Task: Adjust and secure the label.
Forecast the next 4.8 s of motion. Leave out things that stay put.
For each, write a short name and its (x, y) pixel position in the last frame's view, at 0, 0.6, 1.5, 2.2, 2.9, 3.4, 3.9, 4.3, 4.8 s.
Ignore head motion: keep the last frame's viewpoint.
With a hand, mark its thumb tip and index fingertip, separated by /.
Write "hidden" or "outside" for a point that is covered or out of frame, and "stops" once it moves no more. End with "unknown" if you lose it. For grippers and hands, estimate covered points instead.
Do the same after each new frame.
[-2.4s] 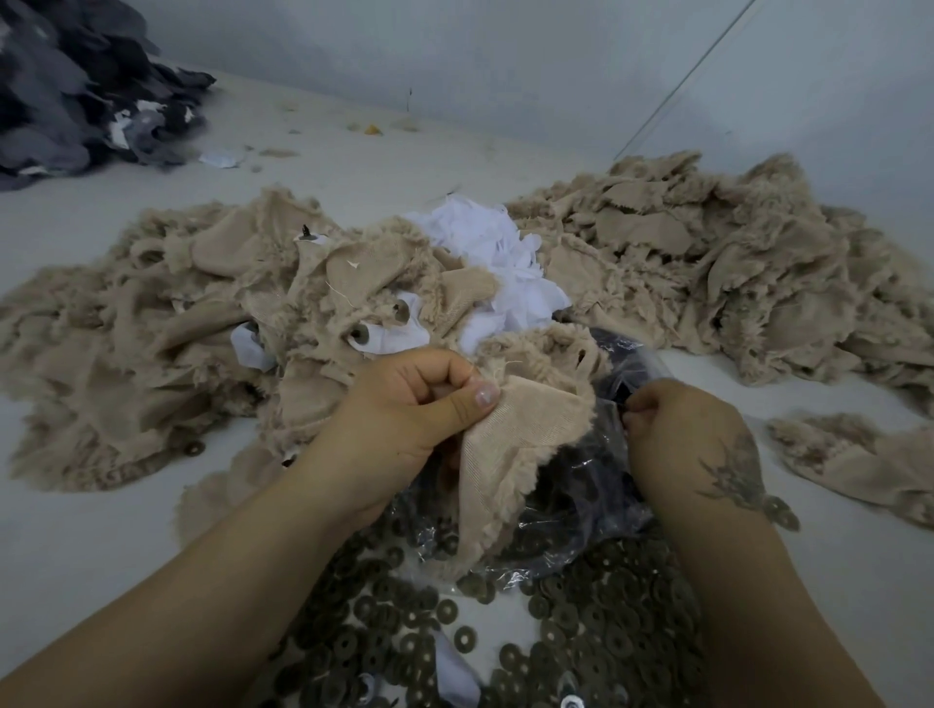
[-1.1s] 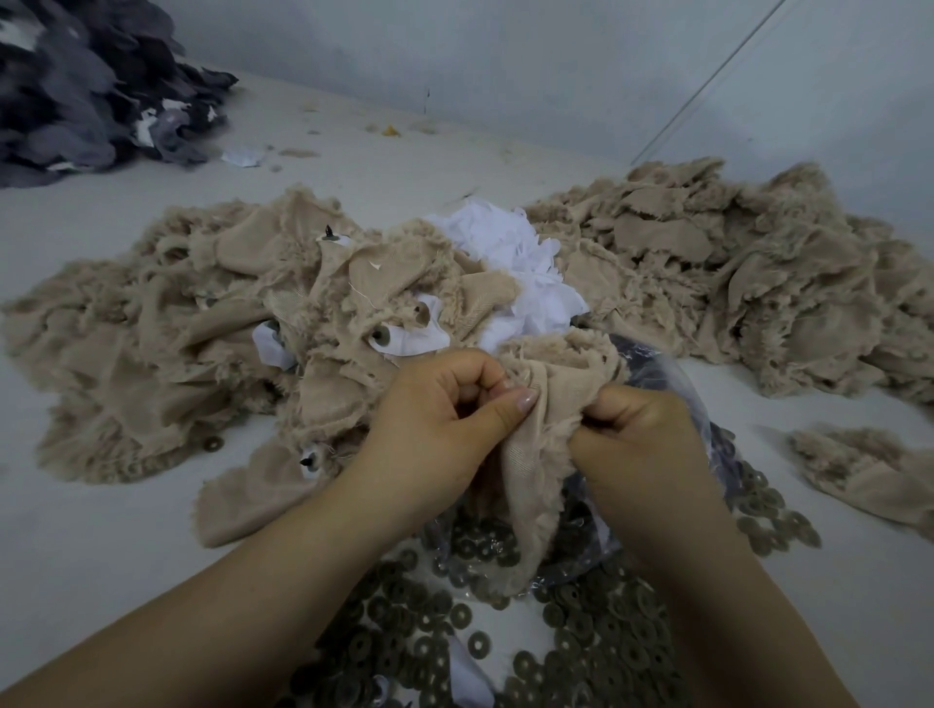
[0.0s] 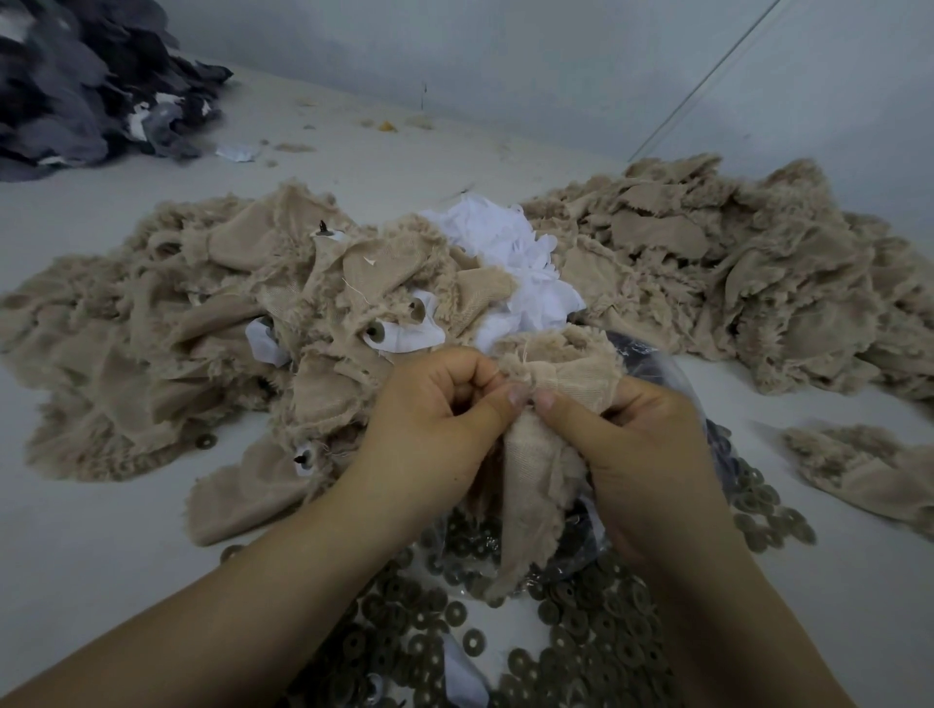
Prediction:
beige plush fabric piece: (543, 453) (535, 468) (543, 481) (544, 477) (552, 499) (574, 512) (662, 441) (622, 449) (611, 456)
left hand: (516, 385)/(510, 410) (498, 393)/(531, 378) (504, 397)/(511, 421) (524, 394)/(513, 424) (533, 427)/(538, 412) (513, 390)/(482, 443) (633, 609)/(636, 586) (613, 600)/(598, 607) (605, 598)/(600, 601)
right hand: (533, 394)/(531, 379) (528, 405)/(560, 341) (557, 394)/(533, 378) (554, 402)/(537, 382) (541, 396)/(538, 387) (588, 427)/(575, 401) (711, 345)/(706, 339) (654, 363)/(646, 361) (616, 387)/(610, 375)

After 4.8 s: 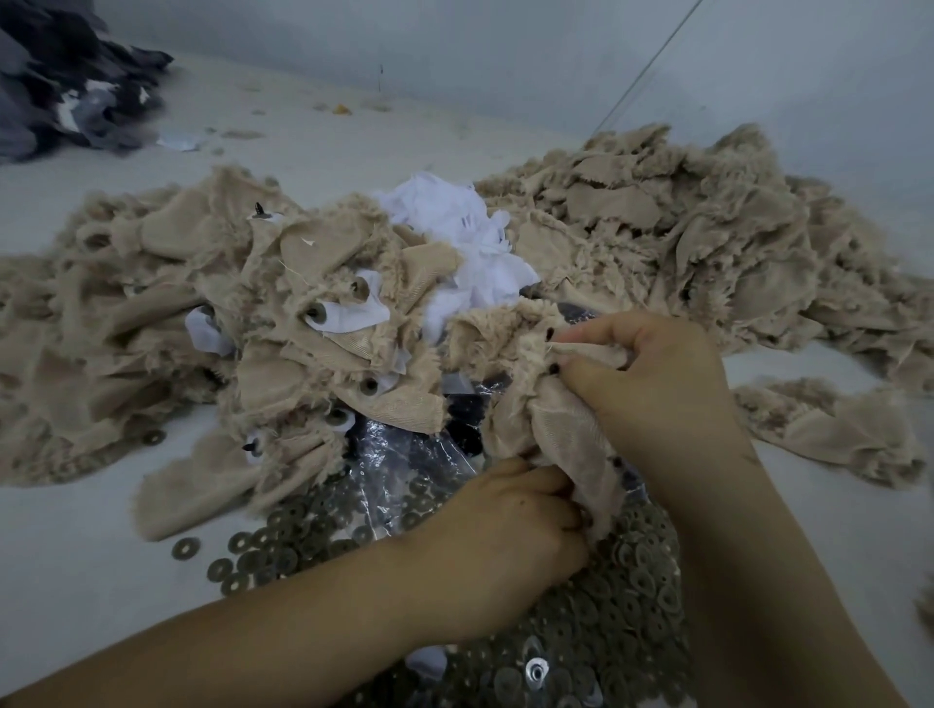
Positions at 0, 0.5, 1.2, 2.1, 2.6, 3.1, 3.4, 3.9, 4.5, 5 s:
beige plush fabric piece: (558, 420) (546, 430) (541, 440) (521, 435) (513, 431) (529, 451) (531, 451) (530, 448) (524, 448) (521, 416)
left hand: (559, 558)/(556, 562) (497, 371)/(501, 359) (506, 386)/(510, 370) (524, 567)/(519, 566) (710, 706)/(708, 707) (504, 375)/(519, 358) (502, 383)/(507, 365) (497, 377)/(494, 368) (504, 380)/(503, 363) (487, 350)/(482, 381)
right hand: (560, 353)/(552, 342) (521, 360)/(526, 354) (521, 362)/(518, 350) (515, 376)/(515, 366) (512, 375)/(515, 366) (508, 375)/(506, 367) (512, 370)/(506, 360) (504, 365)/(482, 369) (509, 366)/(485, 353) (516, 331)/(490, 333)

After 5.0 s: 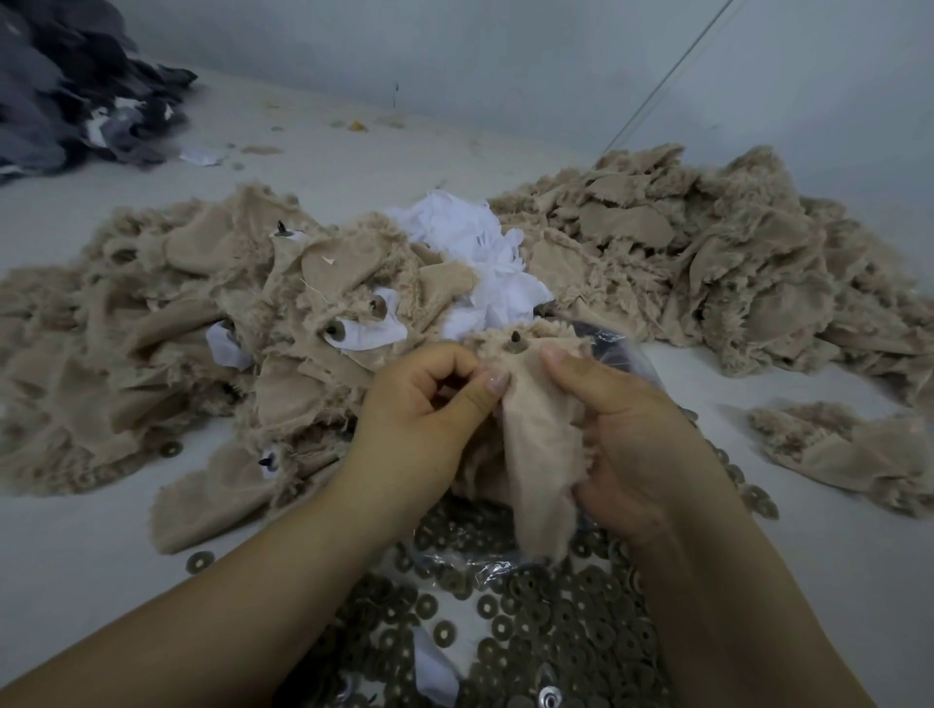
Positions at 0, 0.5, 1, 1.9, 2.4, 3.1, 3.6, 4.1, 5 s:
beige plush fabric piece: (537, 438) (507, 443) (499, 465) (418, 408) (431, 421) (450, 437) (465, 447) (463, 452) (481, 441)
left hand: (505, 372)/(499, 402) (465, 339)/(466, 377) (497, 390)/(476, 410) (375, 339)/(388, 355) (406, 360)/(409, 370) (415, 366)/(420, 380) (458, 380)/(446, 380) (454, 377)/(454, 375) (481, 393)/(476, 384)
right hand: (533, 353)/(505, 352) (526, 365)/(489, 371) (488, 385)/(460, 401) (501, 464)/(502, 455) (480, 465)/(470, 434) (504, 440)/(474, 406) (524, 419)/(492, 412) (469, 430)/(450, 412) (482, 407)/(472, 376)

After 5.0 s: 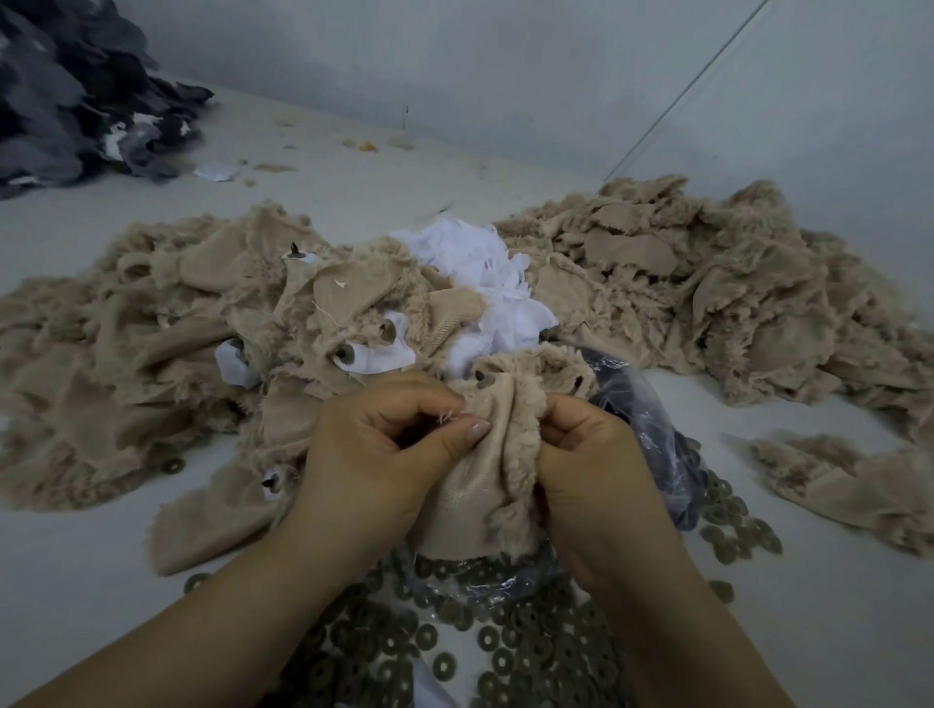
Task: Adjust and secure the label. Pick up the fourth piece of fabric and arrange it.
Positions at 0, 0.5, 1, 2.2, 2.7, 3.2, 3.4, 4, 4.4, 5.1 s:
beige plush fabric piece: (487, 470) (498, 460) (493, 477) (491, 484) (480, 490) (501, 497) (487, 495) (469, 476) (479, 474) (470, 466)
left hand: (490, 422)/(485, 413) (480, 415)/(484, 417) (489, 425)/(489, 423) (500, 430)/(487, 427) (476, 437)/(456, 433) (504, 410)/(502, 428) (478, 346)/(483, 336) (458, 340)/(450, 353) (468, 336)/(428, 368) (463, 303)/(461, 327)
right hand: (488, 434)/(480, 403) (503, 409)/(486, 434) (496, 415)/(479, 405) (500, 410)/(501, 405) (499, 413)/(509, 420) (502, 423)/(499, 395) (504, 420)/(501, 401) (478, 408)/(491, 351) (476, 404)/(476, 359) (465, 391)/(456, 343)

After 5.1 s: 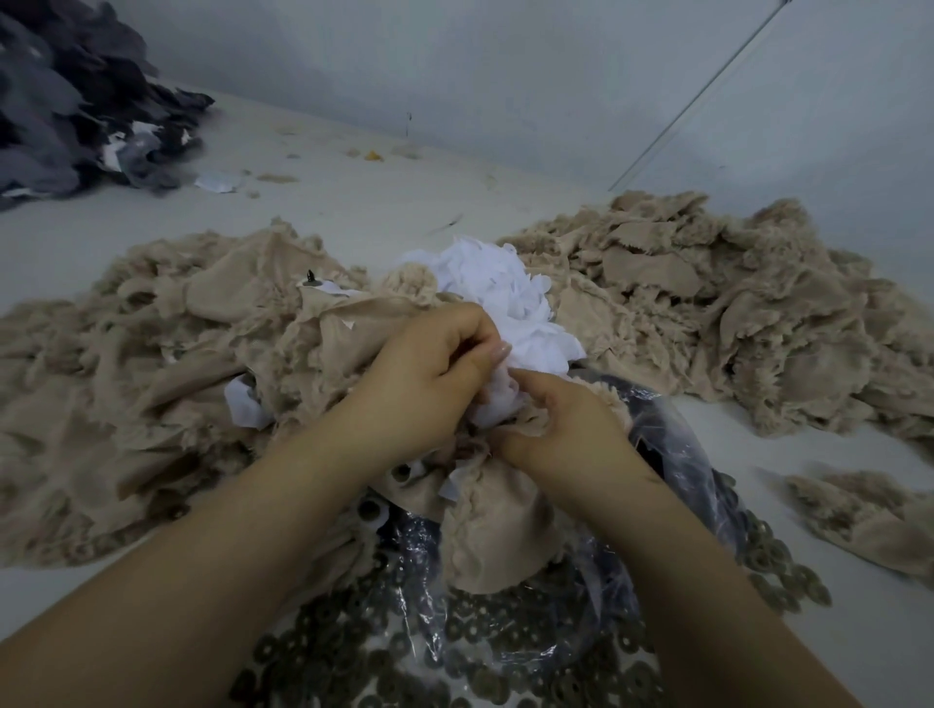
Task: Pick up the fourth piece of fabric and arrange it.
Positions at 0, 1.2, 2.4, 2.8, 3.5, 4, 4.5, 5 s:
beige plush fabric piece: (499, 514) (515, 513) (563, 560) (577, 576) (572, 567) (565, 579) (548, 607) (554, 609)
white curved label strip: (496, 394) (529, 417) (559, 447) (566, 449) (566, 447) (549, 472) (583, 466) (545, 434)
left hand: (495, 341)/(493, 367) (494, 413)/(534, 389) (504, 403)/(533, 392) (497, 405)/(547, 387) (541, 398)/(555, 417) (557, 444)/(592, 457) (572, 437)/(570, 414) (560, 408)/(562, 412)
right hand: (493, 432)/(481, 378) (524, 415)/(521, 416) (576, 463)/(568, 461) (579, 470)/(575, 468) (586, 476)/(588, 481) (563, 491)/(571, 484) (540, 512)/(532, 509) (534, 511)/(532, 500)

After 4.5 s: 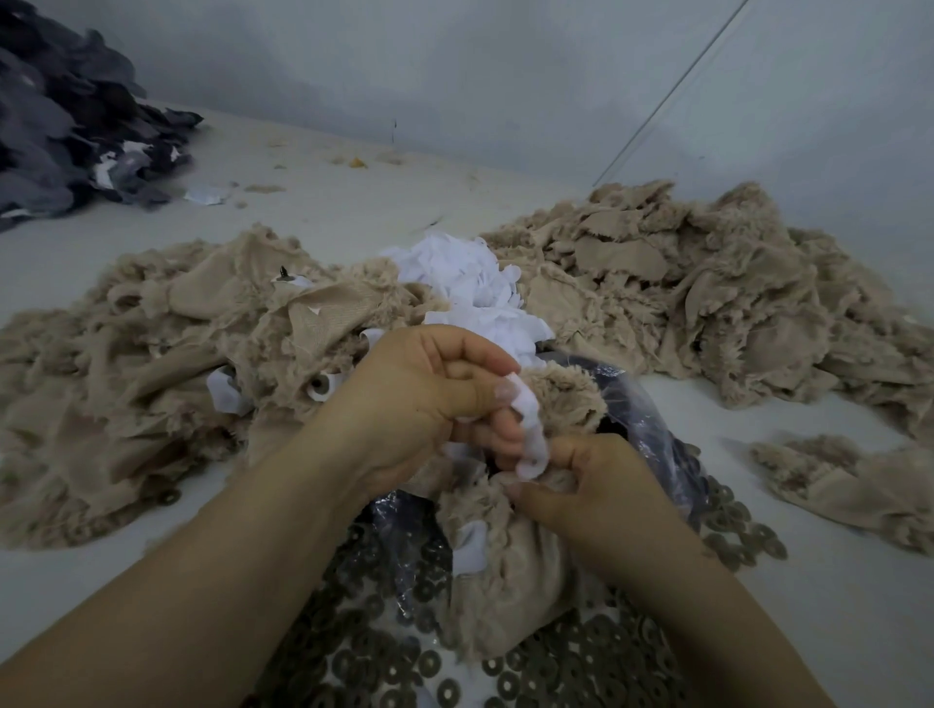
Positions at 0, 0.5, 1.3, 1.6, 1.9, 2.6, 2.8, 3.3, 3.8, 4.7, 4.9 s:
beige plush fabric piece: (508, 562) (510, 561) (512, 539) (522, 547) (505, 521) (510, 512) (518, 505) (511, 507) (512, 508) (537, 511) (531, 512)
white curved label strip: (528, 426) (496, 401) (556, 426) (574, 429) (572, 440) (567, 451) (542, 429) (561, 415) (572, 426) (587, 432) (579, 432)
left hand: (515, 400)/(517, 381) (510, 377)/(508, 379) (535, 420)/(525, 430) (543, 455)/(548, 443) (511, 415)/(518, 400) (524, 440)/(513, 434) (522, 436)/(506, 435) (522, 439)/(523, 439) (508, 424)/(514, 435) (496, 581)/(485, 573) (490, 663)/(502, 652)
right hand: (501, 478)/(493, 475) (494, 476)/(488, 463) (518, 432)/(510, 425) (524, 426)/(520, 433) (531, 452)/(527, 446) (523, 428)/(520, 429) (589, 393)/(509, 416) (516, 432)/(515, 413) (514, 440)/(520, 419) (531, 435)/(537, 416) (524, 439)/(532, 419)

